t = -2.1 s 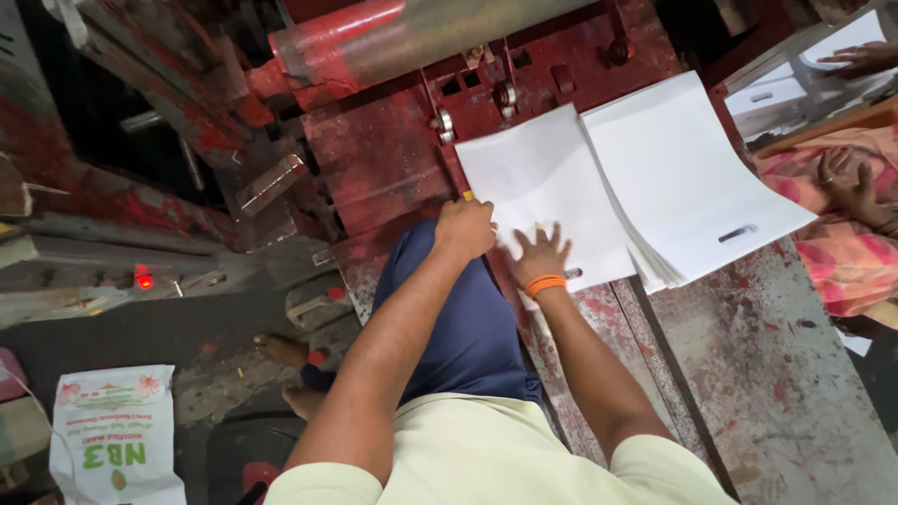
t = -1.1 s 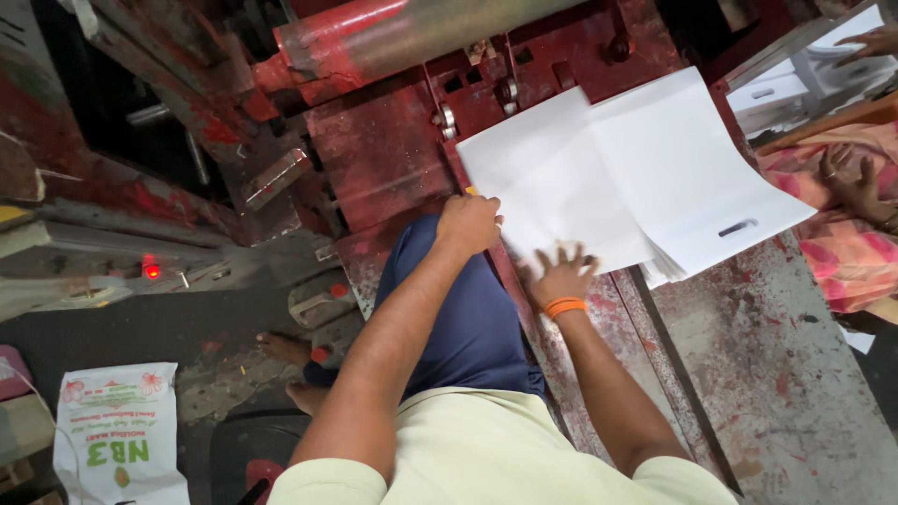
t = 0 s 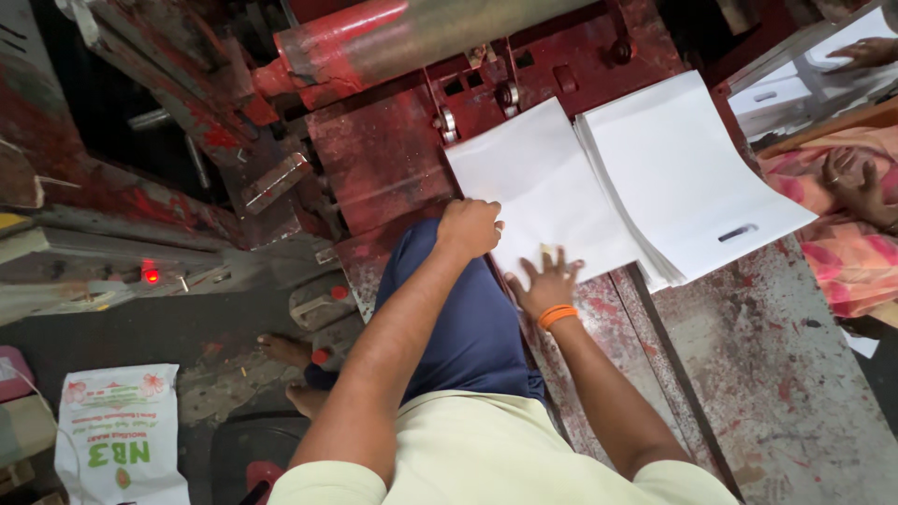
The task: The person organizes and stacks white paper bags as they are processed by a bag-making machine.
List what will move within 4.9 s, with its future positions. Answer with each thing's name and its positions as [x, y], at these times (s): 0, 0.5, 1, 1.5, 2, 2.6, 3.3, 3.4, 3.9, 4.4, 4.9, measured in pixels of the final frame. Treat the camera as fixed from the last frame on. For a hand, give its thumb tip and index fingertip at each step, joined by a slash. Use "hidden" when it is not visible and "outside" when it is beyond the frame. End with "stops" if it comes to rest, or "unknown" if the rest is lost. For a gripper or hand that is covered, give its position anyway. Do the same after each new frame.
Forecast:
white paper bag: [543, 194] [501, 126] hidden hidden hidden hidden hidden hidden hidden hidden hidden
white paper bag: [690, 174] [692, 171] [542, 191] [502, 145] hidden hidden hidden hidden hidden hidden hidden
white paper bag: hidden hidden [689, 174] [689, 174] [556, 195] [496, 122] hidden hidden hidden hidden hidden
white paper bag: hidden hidden hidden hidden [693, 173] [687, 172] [514, 168] [512, 162] hidden hidden hidden
white paper bag: hidden hidden hidden hidden hidden hidden [687, 174] [687, 174] [613, 172] [519, 163] [474, 66]
white paper bag: hidden hidden hidden hidden hidden hidden hidden hidden [704, 176] [704, 176] [667, 193]
left hand: [500, 224]/[490, 221] [497, 230]/[484, 215] [501, 223]/[493, 218] [493, 229]/[483, 214] [499, 224]/[490, 218] [490, 239]/[484, 228] [494, 224]/[484, 213] [493, 228]/[481, 210] [502, 226]/[493, 223] [496, 236]/[483, 213] [498, 236]/[495, 236]
right hand: [516, 277]/[529, 261] [605, 218]/[644, 189] [517, 275]/[518, 268] [575, 225]/[594, 219] [527, 265]/[545, 250] [609, 221]/[650, 196] [495, 258]/[507, 225] [501, 251]/[513, 216] [587, 244]/[612, 227] [498, 254]/[510, 221] [591, 245]/[618, 225]

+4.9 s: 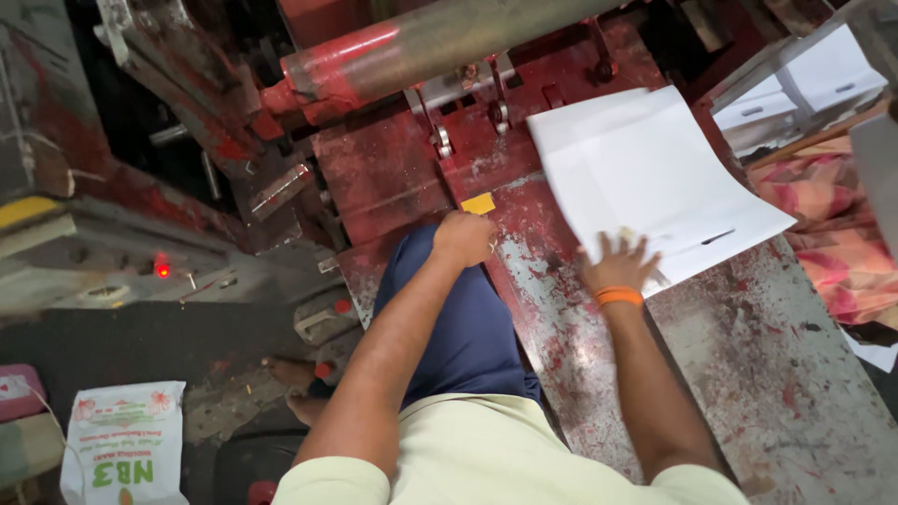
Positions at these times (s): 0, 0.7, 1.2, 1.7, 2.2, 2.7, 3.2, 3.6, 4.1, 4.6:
white paper bag: [638, 189] [504, 165] hidden hidden hidden hidden hidden hidden hidden hidden
white paper bag: hidden [674, 182] [560, 194] [503, 178] hidden hidden hidden hidden hidden hidden
white paper bag: hidden hidden [672, 186] [672, 186] [574, 191] [501, 173] hidden hidden hidden hidden
white paper bag: hidden hidden hidden hidden [669, 181] [669, 181] [581, 186] [520, 176] [542, 217] [498, 182]
left hand: [488, 242]/[485, 242] [485, 241]/[470, 226] [509, 246]/[500, 234] [499, 251]/[488, 237] [496, 246]/[493, 242] [488, 237]/[486, 226] [494, 241]/[495, 234] [498, 236]/[488, 227] stops
right hand: [579, 249]/[605, 231] [526, 245]/[533, 217] [548, 265]/[569, 249] [513, 247]/[523, 226] [552, 265]/[567, 253] [515, 248]/[521, 223] [560, 257]/[586, 241] [493, 270]/[502, 243] [559, 284]/[563, 271] [497, 276]/[494, 247]

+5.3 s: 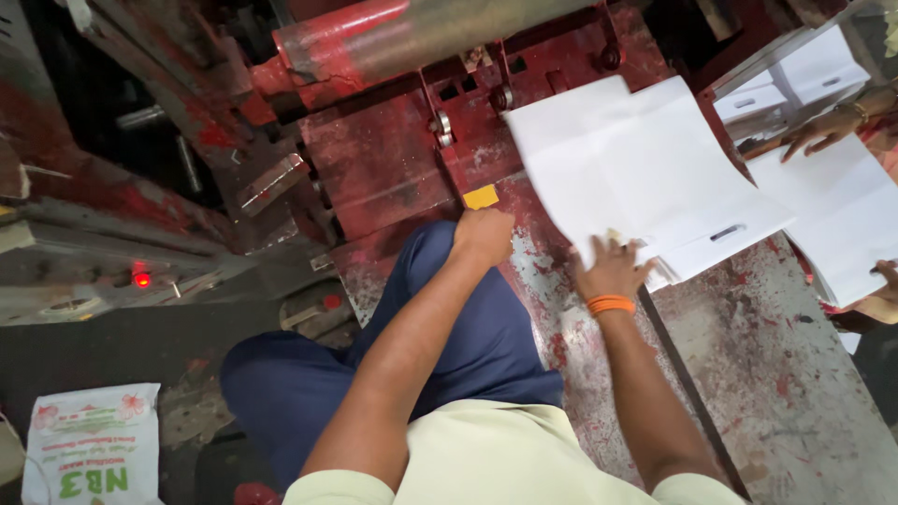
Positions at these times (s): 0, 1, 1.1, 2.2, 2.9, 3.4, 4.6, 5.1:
white paper bag: [702, 168] [631, 179] [593, 180] hidden hidden hidden hidden hidden
white paper bag: hidden hidden [694, 172] [559, 194] [471, 85] hidden hidden hidden
white paper bag: hidden hidden hidden [684, 173] [676, 168] [527, 193] hidden hidden
white paper bag: hidden hidden hidden hidden hidden [673, 174] [508, 156] [463, 62]
left hand: [500, 238]/[500, 234] [501, 237]/[498, 234] [501, 235]/[499, 230] [511, 230]/[500, 226] [496, 240]/[493, 235] [502, 234]/[493, 228] [498, 231]/[493, 195] [498, 239]/[496, 234]
right hand: [574, 250]/[597, 236] [595, 253]/[622, 231] [573, 262]/[594, 242] [538, 276]/[560, 259] [627, 241]/[668, 221] [504, 281]/[512, 254] [499, 247]/[509, 212] [604, 247]/[636, 227]

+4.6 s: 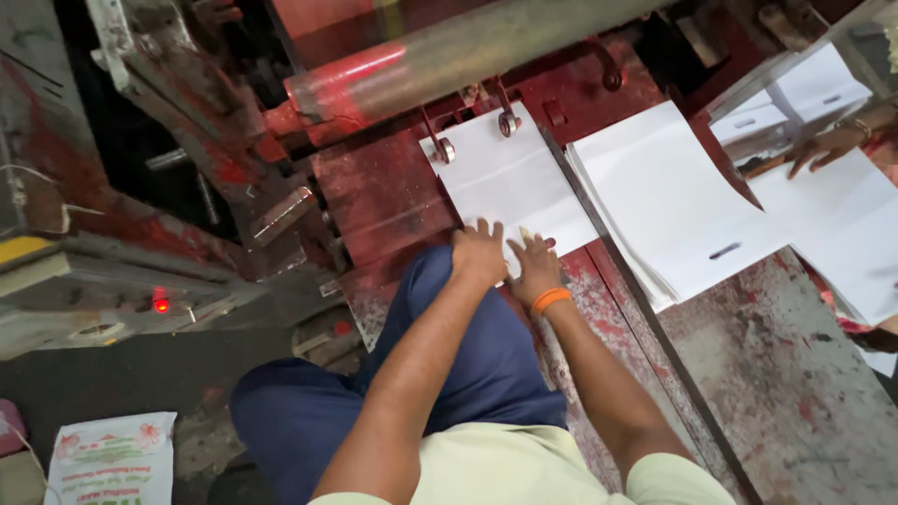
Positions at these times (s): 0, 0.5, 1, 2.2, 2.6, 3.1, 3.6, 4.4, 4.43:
white paper bag: [508, 189] [463, 106] hidden hidden hidden hidden hidden hidden hidden
white paper bag: [671, 199] [653, 201] [510, 196] hidden hidden hidden hidden hidden hidden
white paper bag: hidden hidden [670, 203] [508, 195] hidden hidden hidden hidden hidden
white paper bag: hidden hidden hidden [672, 204] [649, 203] [509, 196] [464, 113] hidden hidden
white paper bag: hidden hidden hidden hidden hidden [671, 204] [658, 202] [499, 173] [492, 160]
left hand: [501, 260]/[495, 226] [501, 268]/[500, 263] [507, 260]/[493, 249] [496, 265]/[490, 252] [506, 268]/[503, 262] [508, 264]/[496, 253] [505, 271]/[499, 266] [502, 264]/[492, 253] [501, 266]/[493, 255]
right hand: [503, 276]/[513, 242] [608, 273]/[639, 253] [504, 295]/[511, 261] [525, 275]/[530, 254] [601, 271]/[631, 250] [504, 292]/[513, 259] [603, 267]/[635, 249] [582, 257]/[612, 239] [595, 262]/[632, 239]

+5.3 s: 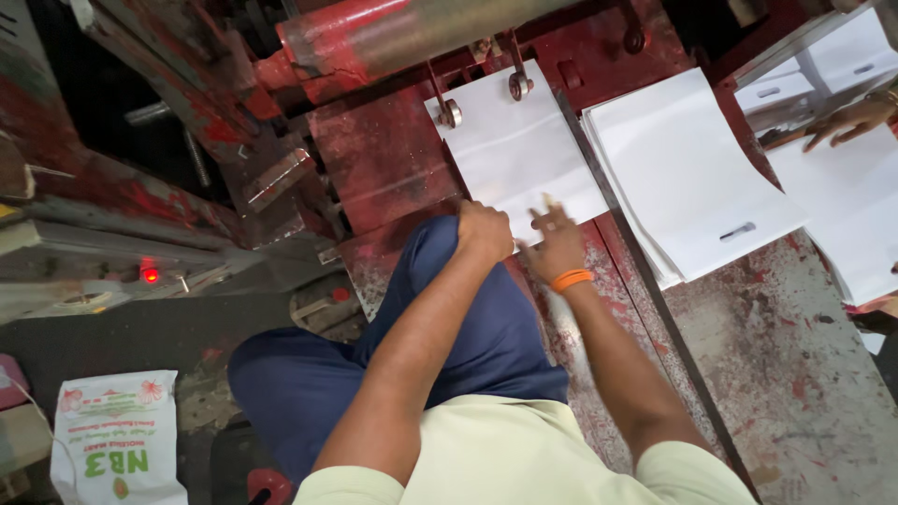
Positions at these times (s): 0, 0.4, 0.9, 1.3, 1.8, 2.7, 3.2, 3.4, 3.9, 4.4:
white paper bag: [688, 173] [673, 173] [518, 162] [484, 93] hidden hidden hidden hidden hidden hidden
white paper bag: hidden hidden [686, 173] [686, 168] [529, 179] hidden hidden hidden hidden hidden
white paper bag: hidden hidden hidden hidden [686, 172] [572, 182] [513, 157] [479, 87] hidden hidden
white paper bag: hidden hidden hidden hidden hidden [696, 174] [696, 174] [685, 169] [527, 179] [486, 99]
right hand: [521, 244]/[531, 211] [616, 244]/[653, 222] [503, 261]/[516, 225] [634, 242]/[692, 210] [511, 273]/[527, 241] [545, 265]/[565, 248] [555, 229]/[568, 206] [629, 235]/[683, 209] [510, 272]/[522, 243] [611, 227]/[662, 198]

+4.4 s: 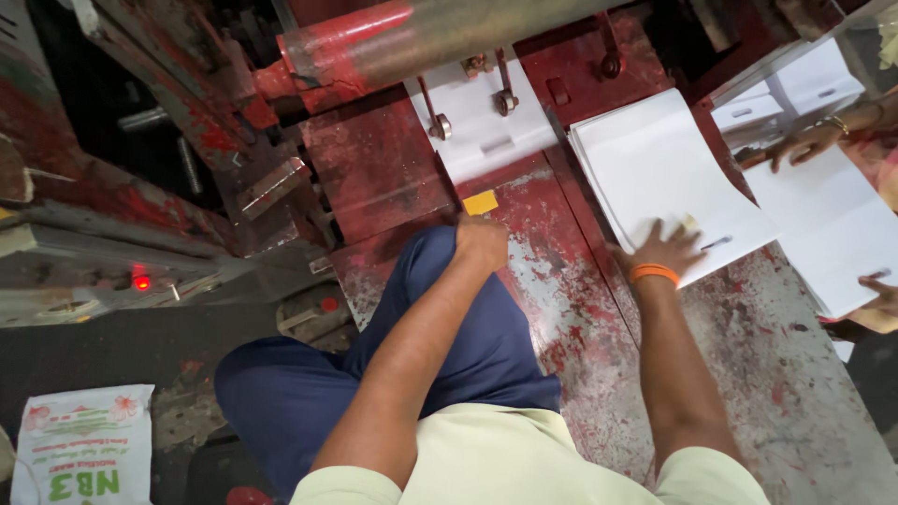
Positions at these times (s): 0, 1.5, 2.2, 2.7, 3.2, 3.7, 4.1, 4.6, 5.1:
white paper bag: hidden [539, 206] [470, 81] hidden hidden hidden hidden hidden hidden
white paper bag: hidden [674, 191] [671, 185] [520, 181] [474, 94] hidden hidden hidden hidden
white paper bag: hidden hidden hidden [671, 187] [671, 182] [524, 193] [492, 132] hidden hidden
white paper bag: hidden hidden hidden hidden hidden [673, 188] [673, 188] [554, 205] [499, 144]
right hand: [601, 240]/[649, 212] [516, 282]/[534, 266] [617, 263]/[663, 231] [494, 271]/[508, 242] [611, 255]/[667, 227] [502, 283]/[514, 254] [574, 248]/[609, 212] [530, 282]/[544, 266] [562, 237]/[574, 222]

